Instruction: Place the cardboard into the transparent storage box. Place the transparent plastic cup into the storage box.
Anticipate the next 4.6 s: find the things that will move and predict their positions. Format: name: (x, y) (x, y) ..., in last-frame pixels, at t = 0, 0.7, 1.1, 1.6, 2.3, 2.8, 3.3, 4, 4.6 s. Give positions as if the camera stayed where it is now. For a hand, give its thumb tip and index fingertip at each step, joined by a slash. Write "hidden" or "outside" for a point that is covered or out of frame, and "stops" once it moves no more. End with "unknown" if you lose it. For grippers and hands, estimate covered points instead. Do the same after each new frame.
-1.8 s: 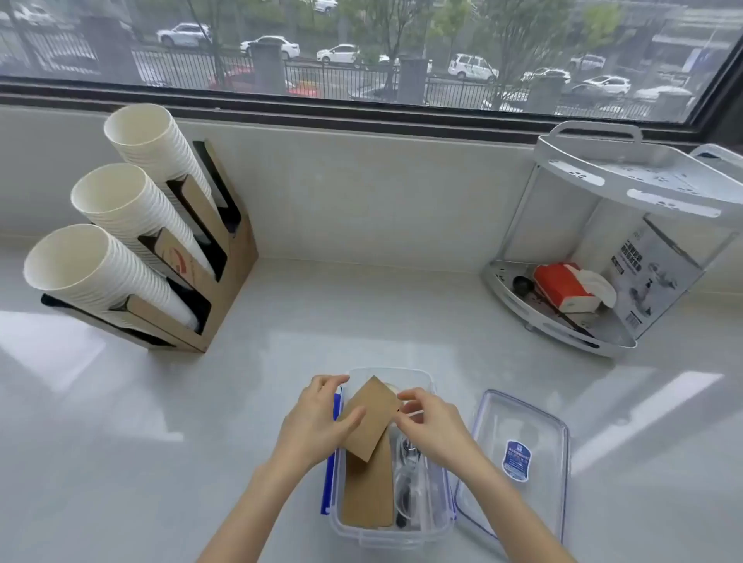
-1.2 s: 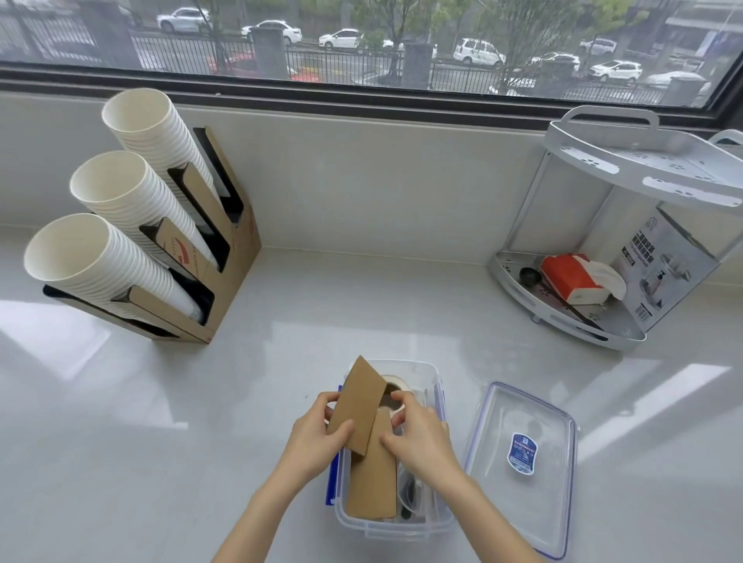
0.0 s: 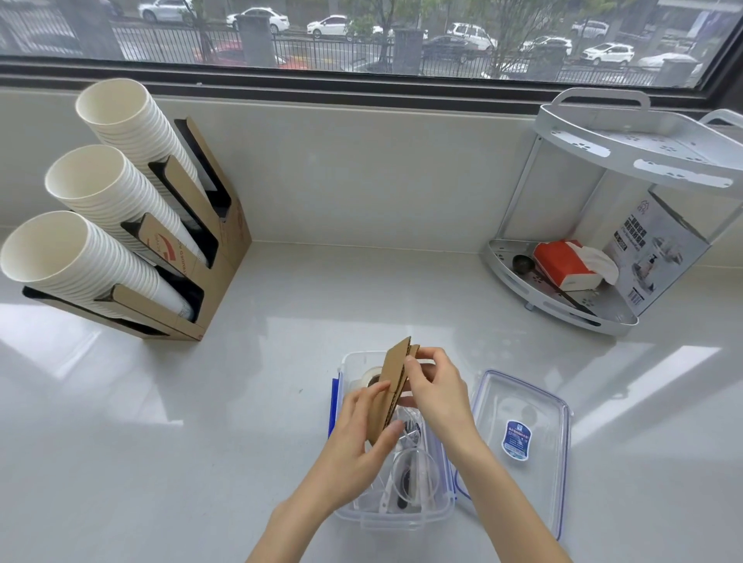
brown cardboard sleeve: (388, 387) (368, 417) (339, 447) (342, 449) stops
brown cardboard sleeve: (401, 387) (385, 423) (344, 447) (346, 449) stops
small transparent plastic cup: hidden hidden hidden hidden (390, 435) (403, 414) (406, 406) (410, 379) (376, 390)
small transparent plastic cup: (367, 481) (367, 481) (367, 481) (367, 481) (367, 481) (367, 481) (371, 473) (360, 396) (362, 402)
left hand: (400, 417)/(399, 383) (341, 414)/(334, 389) (336, 426)/(337, 401) (344, 423)/(335, 399) (382, 459)/(371, 428) (385, 471)/(379, 440) (378, 470)/(391, 433) (366, 409)/(351, 375) (376, 413)/(362, 382)
right hand: (406, 354)/(403, 354) (375, 398)/(370, 387) (337, 432)/(344, 403) (347, 429)/(348, 406) (402, 420)/(400, 414) (413, 405)/(407, 399) (418, 400)/(413, 394) (431, 377)/(418, 371) (396, 393)/(382, 385)

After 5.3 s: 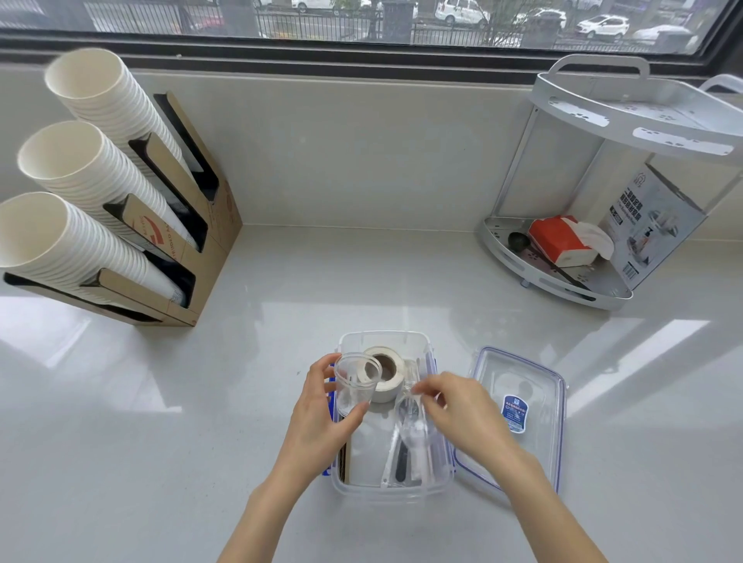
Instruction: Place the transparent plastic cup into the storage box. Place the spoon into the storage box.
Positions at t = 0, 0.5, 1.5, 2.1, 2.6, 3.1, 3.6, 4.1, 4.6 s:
small transparent plastic cup: (356, 377) (377, 388) (375, 411) (367, 450) stops
small transparent plastic cup: (355, 384) (373, 396) (373, 418) (367, 457) stops
small transparent plastic cup: (413, 418) (395, 358) (377, 404) (368, 444) stops
white label roll: (383, 371) (383, 371) (383, 371) (383, 371) (380, 369) (371, 368) (370, 363) (369, 369) (369, 369)
wrapped black plastic spoon: (404, 442) (404, 442) (404, 442) (404, 442) (404, 442) (404, 442) (404, 442) (414, 438) (404, 426)
left hand: (367, 400)/(343, 353) (384, 415)/(372, 371) (377, 398)/(378, 377) (370, 418)/(375, 398) (366, 383)/(358, 345) (368, 385)/(368, 355) (394, 374)/(389, 369) (423, 421)/(402, 399) (414, 407)/(412, 354)
right hand: (427, 385)/(409, 382) (408, 341)/(394, 329) (386, 389)/(373, 389) (372, 422)/(361, 417) (391, 383)/(385, 351) (387, 381)/(382, 345) (427, 363)/(425, 343) (430, 374)/(430, 365) (429, 373)/(430, 368)

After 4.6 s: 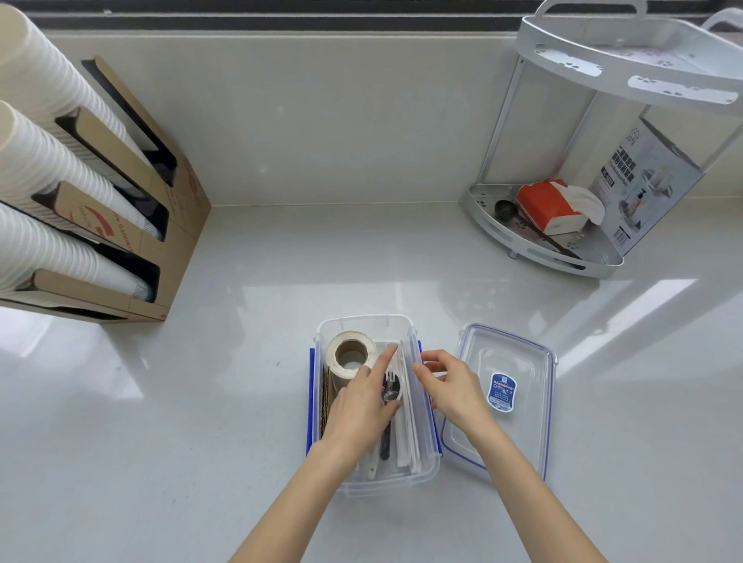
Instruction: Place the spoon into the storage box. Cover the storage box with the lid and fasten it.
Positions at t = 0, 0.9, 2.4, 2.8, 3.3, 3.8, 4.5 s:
clear lid with blue trim: (502, 397) (502, 397) (503, 399) (501, 398) (523, 377) (451, 366) (374, 391)
left hand: (399, 394)/(396, 339) (390, 395)/(379, 363) (491, 408)/(475, 368) (484, 416)/(465, 380) (485, 387)/(472, 346) (402, 376)/(389, 340) (328, 415)/(314, 379)
right hand: (413, 358)/(415, 352) (414, 359)/(415, 355) (536, 409)/(549, 387) (537, 419)/(549, 404) (564, 399)/(574, 376) (494, 380)/(497, 352) (423, 394)/(425, 365)

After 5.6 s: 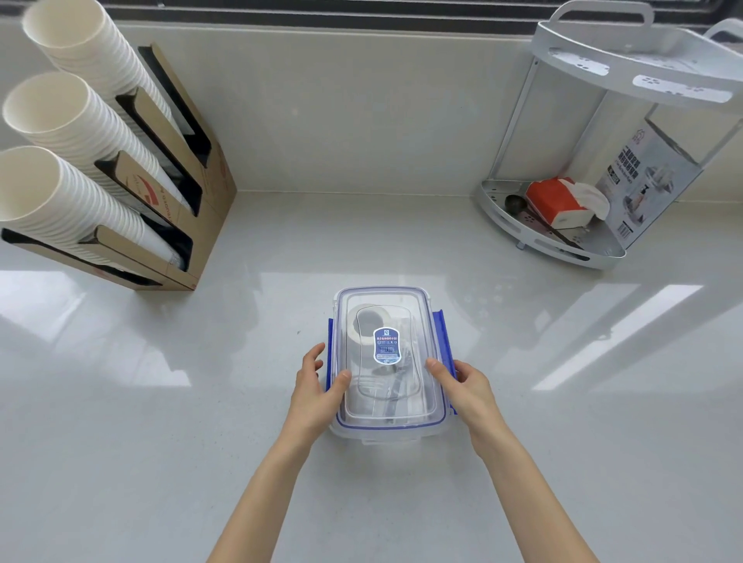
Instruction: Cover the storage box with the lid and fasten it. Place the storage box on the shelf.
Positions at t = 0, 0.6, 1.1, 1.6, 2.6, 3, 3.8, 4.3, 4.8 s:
white label roll: (368, 324) (368, 324) (368, 324) (368, 324) (371, 323) (397, 281) hidden hidden hidden
clear lid with blue trim: (387, 351) (386, 350) (387, 351) (387, 351) (390, 345) (425, 295) (585, 53) outside outside
transparent storage box with blue latches: (388, 371) (388, 371) (388, 371) (386, 371) (391, 367) (428, 314) (587, 94) outside outside
left hand: (347, 367)/(325, 339) (346, 366)/(318, 353) (346, 367)/(313, 354) (342, 369)/(345, 355) (351, 361)/(342, 348) (387, 310)/(375, 300) (521, 83)/(524, 86) outside outside
right hand: (427, 358)/(441, 359) (429, 355)/(438, 355) (429, 356)/(439, 352) (429, 357)/(439, 352) (431, 362)/(442, 345) (475, 304)/(478, 290) (681, 43)/(675, 35) outside outside

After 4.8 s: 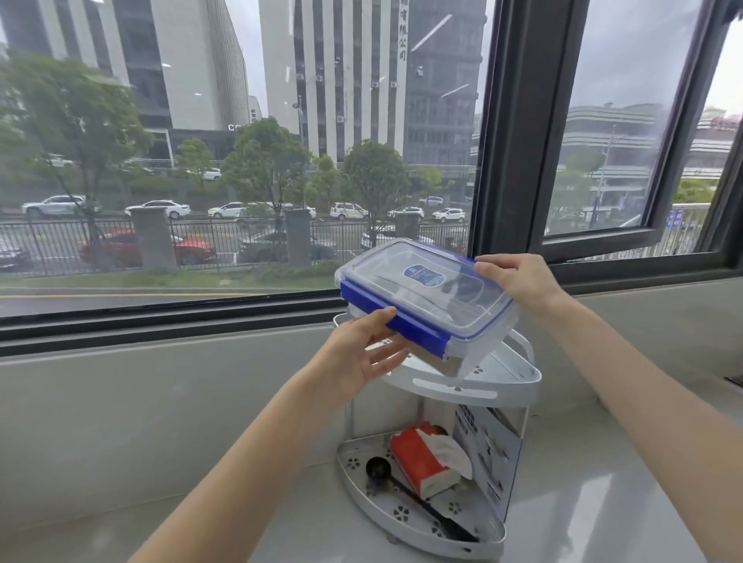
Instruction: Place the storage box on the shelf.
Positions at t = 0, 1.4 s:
clear lid with blue trim: (424, 280) (421, 311)
transparent storage box with blue latches: (426, 309) (424, 335)
left hand: (398, 313)/(398, 317) (382, 337)/(391, 337)
right hand: (471, 265)/(471, 261) (451, 289)/(449, 286)

